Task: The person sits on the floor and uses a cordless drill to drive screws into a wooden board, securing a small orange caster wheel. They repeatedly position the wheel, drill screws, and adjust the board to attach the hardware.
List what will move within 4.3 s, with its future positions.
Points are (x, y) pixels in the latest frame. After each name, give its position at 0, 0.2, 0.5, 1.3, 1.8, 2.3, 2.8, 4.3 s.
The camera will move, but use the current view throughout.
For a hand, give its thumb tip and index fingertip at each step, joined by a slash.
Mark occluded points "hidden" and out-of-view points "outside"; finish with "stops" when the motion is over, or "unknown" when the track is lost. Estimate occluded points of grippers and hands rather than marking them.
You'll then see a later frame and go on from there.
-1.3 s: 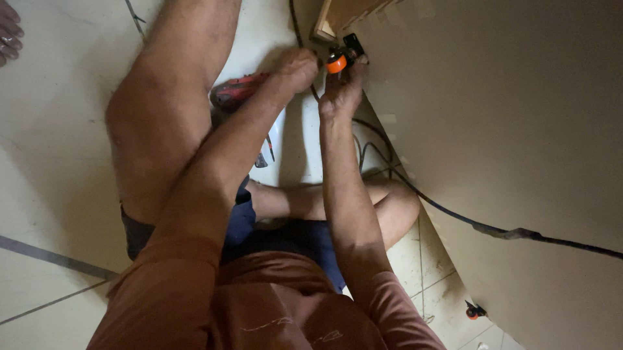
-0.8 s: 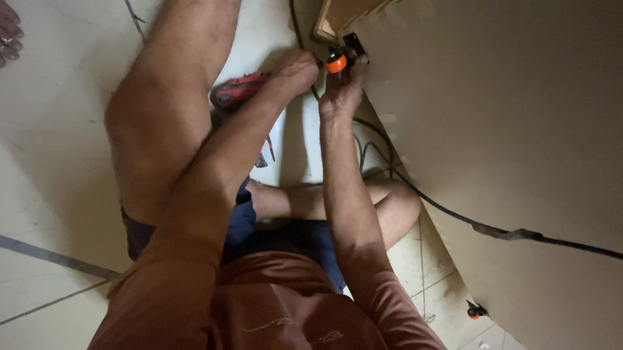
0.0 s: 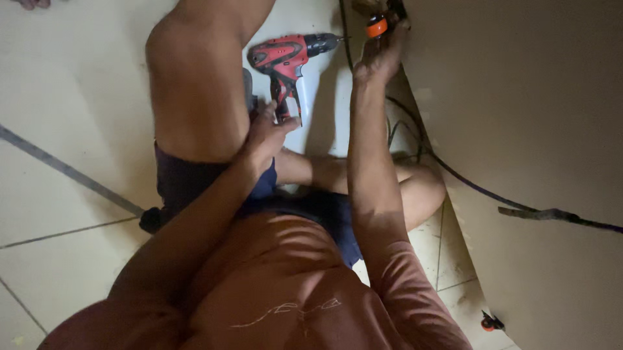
red and black cordless drill: (285, 62) (285, 62) (290, 63) (293, 63) (309, 56) (309, 57) (310, 57) (326, 51)
orange caster wheel with black plate: (384, 20) (384, 22) (383, 22) (395, 21) (393, 20) (399, 23) stops
left hand: (294, 122)/(278, 104) (301, 113)/(285, 105) (306, 92)/(276, 78) (302, 81)/(299, 75) (313, 85)/(310, 84) (312, 85)/(310, 79) (316, 85)/(313, 83) (329, 82)/(326, 76)
right hand: (413, 12)/outside (413, 14)/outside (416, 11)/outside (420, 14)/(406, 1) (417, 12)/(402, 1) (425, 17)/(410, 6) (416, 12)/(404, 2) (422, 16)/(405, 7)

